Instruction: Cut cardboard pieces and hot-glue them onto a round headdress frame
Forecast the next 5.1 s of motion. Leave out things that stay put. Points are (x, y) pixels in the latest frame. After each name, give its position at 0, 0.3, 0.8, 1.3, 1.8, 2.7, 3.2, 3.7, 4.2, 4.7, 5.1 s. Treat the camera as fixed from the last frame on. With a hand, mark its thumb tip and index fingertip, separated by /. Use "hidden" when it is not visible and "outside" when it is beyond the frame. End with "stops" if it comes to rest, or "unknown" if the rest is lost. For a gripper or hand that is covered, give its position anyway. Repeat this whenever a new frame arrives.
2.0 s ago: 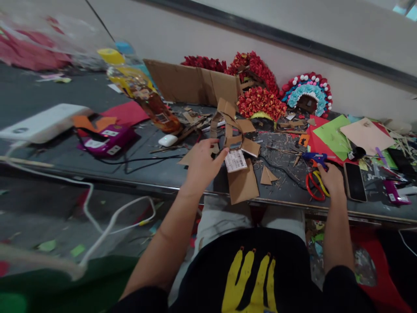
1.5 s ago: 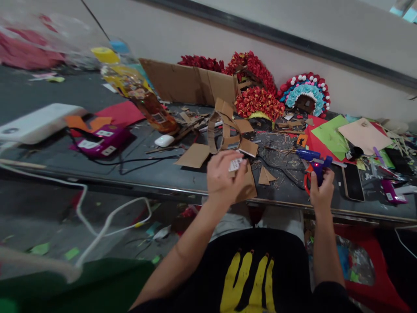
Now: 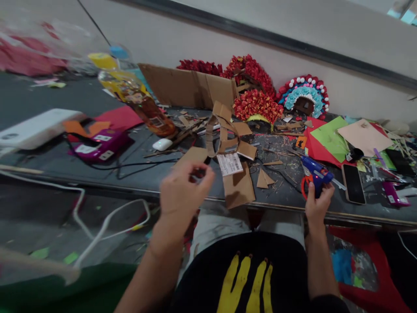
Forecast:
blue hot glue gun: (317, 172) (325, 171) (326, 172) (353, 166) (319, 167) (304, 161) (301, 159) (301, 159) (300, 159) (302, 161) (303, 162)
round cardboard headdress frame: (225, 136) (225, 136) (225, 136) (223, 130) (247, 137) stops
left hand: (211, 171)/(208, 172) (199, 168)/(193, 171) (206, 161)/(199, 168) (229, 141)/(225, 139) (253, 157)/(246, 150) (252, 160)/(247, 155) stops
right hand: (311, 184)/(321, 179) (317, 183)/(328, 179) (319, 183)/(330, 180) (348, 177)/(357, 174) (304, 174)/(319, 171) (294, 170)/(306, 165) (292, 169)/(303, 166) (294, 169)/(304, 165) (295, 170)/(304, 164) (297, 172)/(306, 165) (299, 173)/(307, 166)

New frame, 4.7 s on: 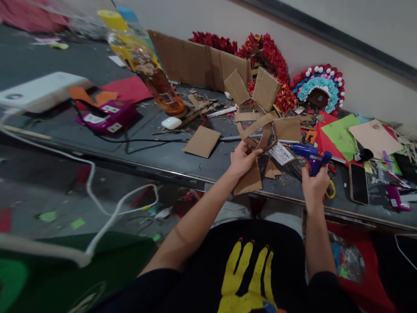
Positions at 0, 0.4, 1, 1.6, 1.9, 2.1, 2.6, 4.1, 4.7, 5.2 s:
blue hot glue gun: (313, 156) (314, 157) (315, 159) (317, 161) (319, 161) (320, 162) (321, 163) (307, 144) (307, 144) (310, 144)
right hand: (306, 166)/(315, 161) (308, 168)/(317, 162) (311, 170)/(317, 165) (312, 171)/(318, 167) (313, 172)/(319, 168) (314, 172)/(320, 169) (316, 173)/(324, 169) (300, 153)/(309, 150) (302, 154)/(310, 150) (304, 155)/(312, 150)

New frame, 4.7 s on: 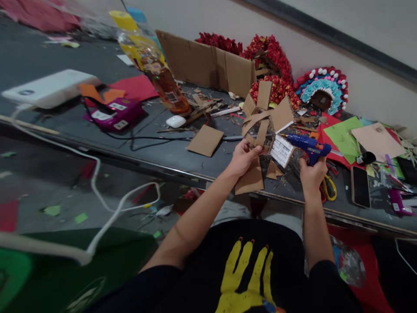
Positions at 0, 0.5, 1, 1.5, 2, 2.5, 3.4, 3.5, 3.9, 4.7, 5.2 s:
blue hot glue gun: (309, 146) (312, 146) (316, 145) (318, 144) (322, 144) (326, 145) (342, 142) (343, 145) (340, 151) stops
round cardboard headdress frame: (262, 126) (262, 126) (262, 126) (263, 127) (263, 127) (263, 127) (254, 122) (253, 122) (251, 121) (249, 121) (253, 123)
small cardboard triangle: (273, 171) (273, 171) (273, 171) (273, 171) (273, 171) (273, 171) (273, 171) (273, 171) (273, 171) (280, 169) (304, 162)
left hand: (262, 148)/(257, 141) (262, 148)/(257, 141) (263, 148)/(258, 142) (263, 149)/(258, 141) (263, 148)/(259, 141) (263, 148)/(258, 141) (260, 144)/(254, 138) stops
right hand: (304, 156)/(312, 152) (306, 156)/(314, 151) (310, 156)/(316, 151) (311, 156)/(318, 150) (315, 156)/(322, 151) (318, 155)/(324, 153) (336, 150)/(344, 148) (337, 151)/(342, 150) (315, 163)/(318, 160) (279, 177)/(286, 170) (303, 173)/(311, 164)

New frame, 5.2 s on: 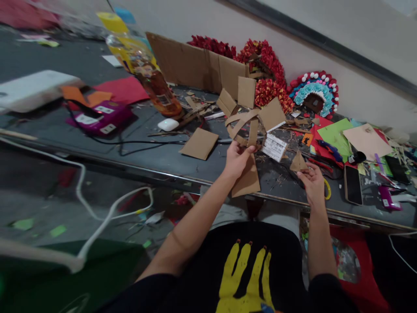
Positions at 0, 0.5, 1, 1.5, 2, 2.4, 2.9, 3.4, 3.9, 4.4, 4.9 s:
round cardboard headdress frame: (248, 125) (252, 126) (257, 129) stops
small cardboard triangle: (298, 163) (310, 158) (302, 150) (298, 149) (294, 149) stops
left hand: (255, 146)/(248, 140) (257, 149)/(251, 139) (260, 152)/(254, 143) (261, 152)/(255, 142) stops
right hand: (298, 173)/(306, 164) (311, 165)/(318, 157) (310, 154)/(320, 146) (306, 152)/(315, 143) (303, 152)/(311, 142) (302, 151)/(310, 142) (301, 151)/(309, 142) (301, 151)/(308, 141) (300, 151)/(307, 142) (302, 146)/(306, 141) (301, 145)/(303, 140)

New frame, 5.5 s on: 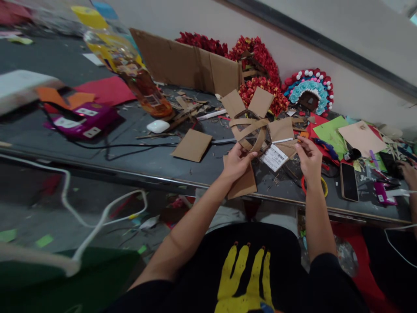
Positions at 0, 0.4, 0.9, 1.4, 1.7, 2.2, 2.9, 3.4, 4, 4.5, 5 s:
small cardboard triangle: (288, 149) (287, 149) (287, 150) (289, 149) (290, 151) (291, 157) (291, 158) (290, 156) stops
right hand: (296, 144)/(296, 138) (295, 145)/(296, 139) (295, 146)/(296, 141) (301, 145)/(299, 140) (311, 146)/(303, 139) (313, 147)/(298, 142) (317, 149)/(297, 143) (316, 149)/(296, 141) (298, 159)/(298, 154) (293, 162)/(292, 161) (299, 161)/(299, 155)

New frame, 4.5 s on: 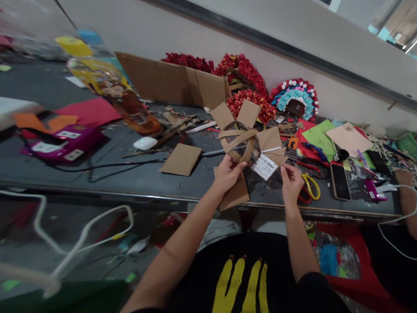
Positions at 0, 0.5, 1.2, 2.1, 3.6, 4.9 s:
right hand: (283, 168)/(282, 166) (288, 166)/(288, 160) (284, 166)/(286, 156) (284, 165)/(283, 164) (277, 184)/(272, 189) unknown

